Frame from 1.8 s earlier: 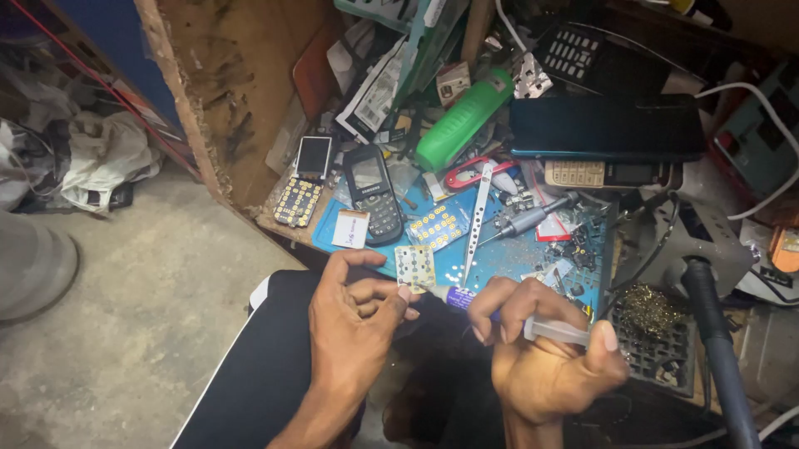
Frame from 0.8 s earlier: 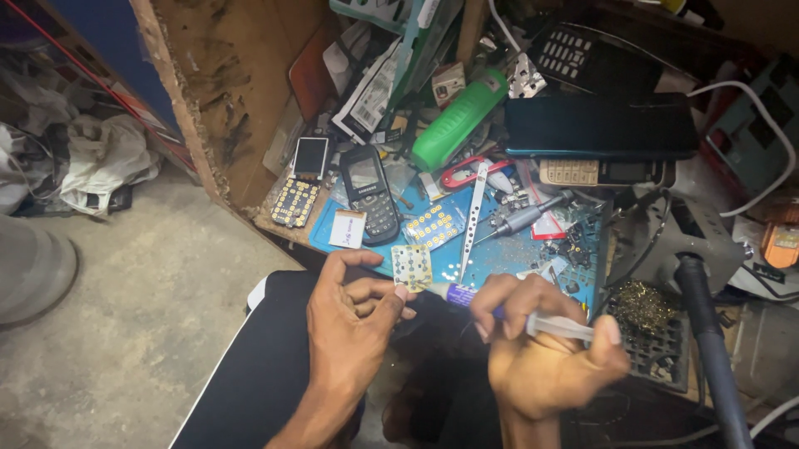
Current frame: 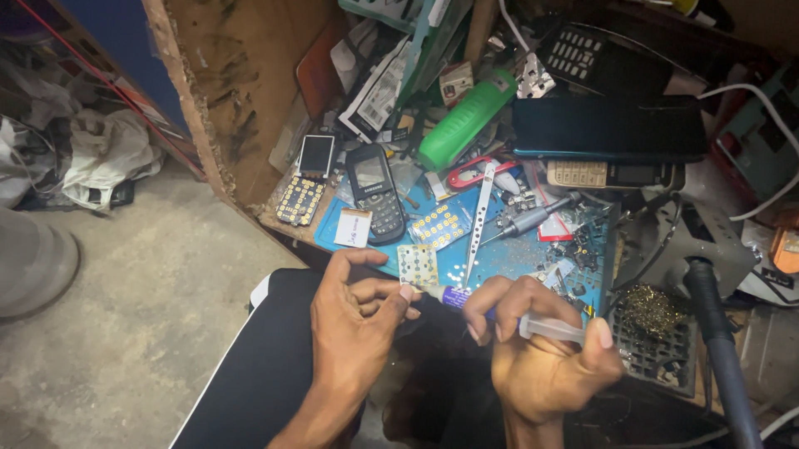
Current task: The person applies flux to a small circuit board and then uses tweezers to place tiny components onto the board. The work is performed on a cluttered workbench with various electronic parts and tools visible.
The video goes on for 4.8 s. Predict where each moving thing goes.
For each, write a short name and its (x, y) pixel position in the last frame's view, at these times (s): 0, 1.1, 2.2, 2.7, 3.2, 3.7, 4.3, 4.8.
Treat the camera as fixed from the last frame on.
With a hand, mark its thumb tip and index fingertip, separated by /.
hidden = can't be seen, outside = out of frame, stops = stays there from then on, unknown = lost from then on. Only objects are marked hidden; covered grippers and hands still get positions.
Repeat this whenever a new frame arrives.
purple flux syringe: (497, 313) (508, 312) (510, 315) (507, 314) (516, 312) (493, 319) stops
right hand: (610, 325)/(509, 341) (632, 322)/(522, 339) (627, 334)/(524, 347) (625, 329)/(519, 342) (640, 331)/(525, 342) (611, 330)/(508, 348) (603, 324)/(504, 347) (604, 326)/(504, 349)

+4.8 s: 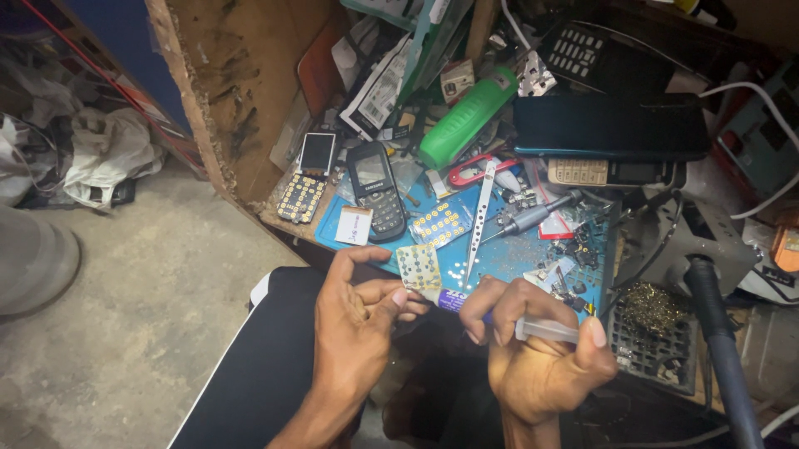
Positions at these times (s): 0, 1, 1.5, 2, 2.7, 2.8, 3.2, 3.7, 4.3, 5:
small pale circuit board: (418, 268) (420, 265) (419, 267) (428, 268) (426, 276) (423, 276) (421, 272) (422, 273) (422, 266) (460, 290)
purple flux syringe: (492, 317) (529, 317) (524, 317) (528, 250) (553, 226) (553, 223) (556, 172) (541, 121) (523, 96) (523, 96)
left hand: (403, 288)/(386, 257) (400, 286)/(382, 255) (401, 286)/(382, 258) (415, 291)/(412, 261) (410, 298)/(413, 272) (408, 296)/(412, 272) (405, 294)/(409, 272) (405, 293)/(409, 272) (406, 288)/(409, 269) (440, 314)/(444, 281)
right hand: (606, 322)/(505, 346) (662, 356)/(550, 350) (668, 347)/(545, 351) (546, 327)/(512, 252) (477, 274)/(508, 225) (481, 273)/(507, 225) (496, 255)/(491, 218) (500, 208)/(490, 176) (531, 166)/(533, 132) (487, 293)/(473, 284)

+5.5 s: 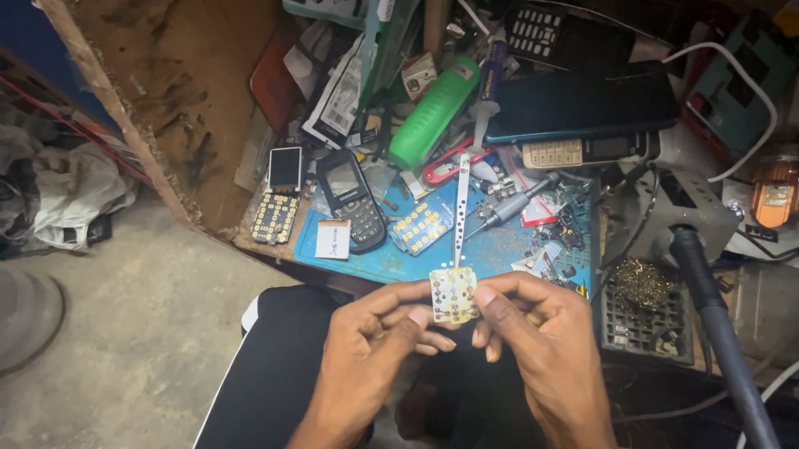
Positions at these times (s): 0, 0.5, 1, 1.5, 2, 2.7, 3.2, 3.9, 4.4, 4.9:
small pale circuit board: (453, 296) (450, 302) (439, 304) (419, 284) (407, 274) (421, 243) (435, 213) (443, 216) (435, 208) (438, 202)
perforated metal tweezers: (461, 213) (461, 213) (461, 213) (462, 223) (486, 193) (531, 178) (572, 177) (567, 192) (560, 199) (545, 196)
left hand: (423, 313)/(439, 288) (421, 305)/(434, 302) (415, 306)/(423, 306) (398, 285)/(404, 287) (385, 276)/(390, 277) (403, 243)/(406, 244) (418, 208)/(421, 215) (428, 216)/(426, 222) (420, 208)/(415, 210) (421, 201)/(417, 206)
right hand: (482, 296)/(471, 298) (479, 301)/(468, 307) (484, 294)/(469, 293) (462, 197)/(485, 176) (485, 170)/(505, 128) (524, 171)/(502, 176) (549, 173)/(530, 157) (538, 177)/(519, 184) (524, 182)/(517, 192) (512, 176)/(502, 189)

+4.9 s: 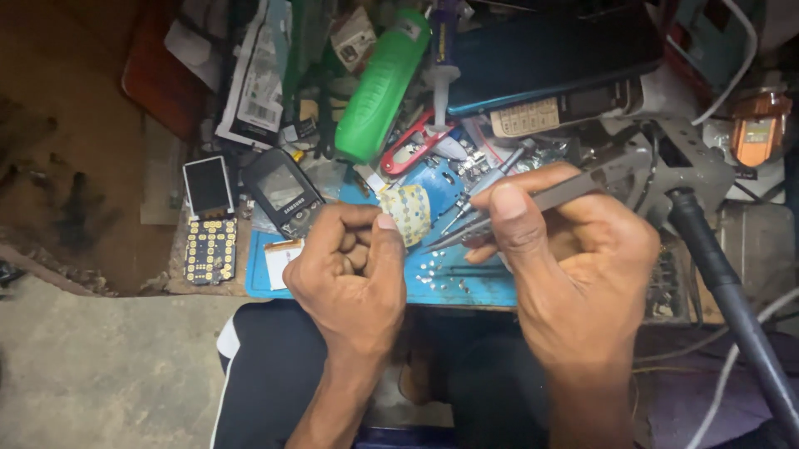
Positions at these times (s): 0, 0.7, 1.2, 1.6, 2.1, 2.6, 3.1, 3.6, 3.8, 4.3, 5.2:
small pale circuit board: (406, 213) (403, 211) (402, 215) (409, 219) (406, 215) (406, 217) (407, 220) (406, 224) (405, 234) (410, 230) (411, 225)
perforated metal tweezers: (543, 202) (572, 219) (571, 223) (558, 231) (553, 222) (542, 258) (544, 260) (541, 264) (546, 271) (553, 282) (542, 266)
right hand: (501, 188)/(487, 198) (541, 196)/(522, 202) (535, 206)/(521, 211) (532, 211)/(516, 212) (500, 223)/(510, 209) (497, 251)/(507, 235) (505, 255)/(519, 239) (505, 255)/(516, 246) (504, 258)/(522, 246) (515, 266)/(535, 253) (495, 256)/(506, 252)

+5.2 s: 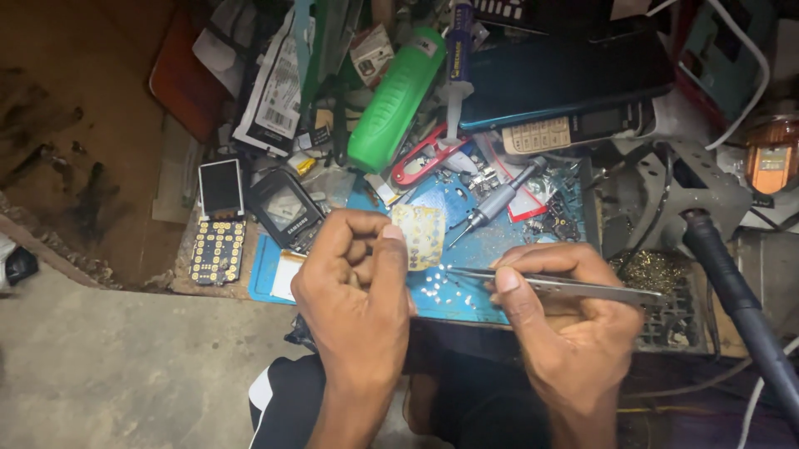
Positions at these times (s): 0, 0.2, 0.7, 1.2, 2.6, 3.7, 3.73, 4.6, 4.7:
small pale circuit board: (418, 236) (415, 240) (416, 240) (415, 237) (419, 229) (438, 229) stops
perforated metal tweezers: (553, 286) (556, 284) (552, 284) (547, 284) (542, 288) (560, 267) (560, 268) (545, 270) (553, 270)
left hand: (393, 232)/(394, 239) (391, 233)/(390, 238) (391, 234)/(390, 239) (392, 230)/(391, 233) (393, 226)/(395, 230) (417, 230)/(415, 204) (418, 230)/(416, 204) stops
right hand: (504, 272)/(516, 269) (504, 272)/(516, 270) (499, 270)/(509, 269) (496, 274)/(510, 270) (492, 282)/(502, 271) (521, 248)/(531, 250) (521, 248)/(531, 250) (507, 246)/(520, 246) (513, 248)/(524, 247)

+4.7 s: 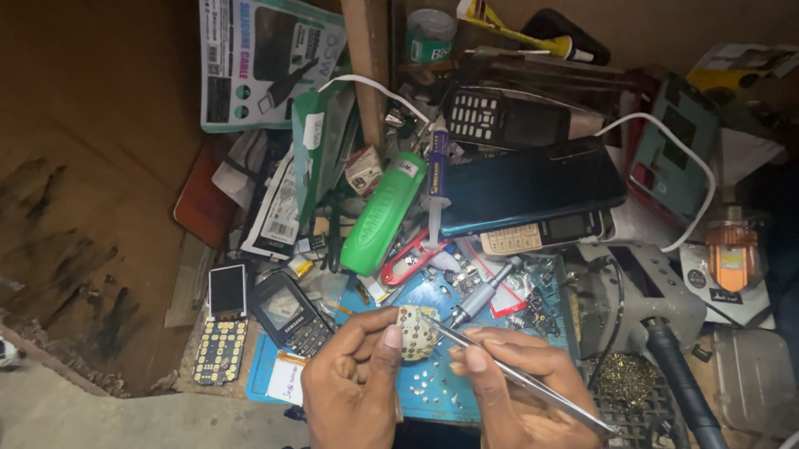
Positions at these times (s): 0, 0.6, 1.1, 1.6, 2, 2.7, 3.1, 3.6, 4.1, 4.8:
small pale circuit board: (416, 332) (413, 328) (419, 330) (419, 327) (427, 342) (422, 354) (416, 355) (402, 356) (389, 350) (389, 359)
left hand: (397, 331)/(399, 308) (393, 328)/(395, 311) (398, 331)/(397, 312) (398, 337)/(394, 312) (406, 344)/(410, 313) (404, 346)/(415, 321) (406, 352)/(417, 319) (405, 372)/(418, 322) (393, 360)/(401, 325) (392, 366)/(405, 326)
right hand: (481, 351)/(490, 350) (497, 342)/(501, 343) (496, 344)/(495, 343) (487, 347)/(498, 343) (478, 350)/(488, 342) (486, 350)/(493, 347) (486, 349)/(496, 344) (489, 353)/(495, 345) (486, 354)/(493, 348) (477, 352)/(484, 345)

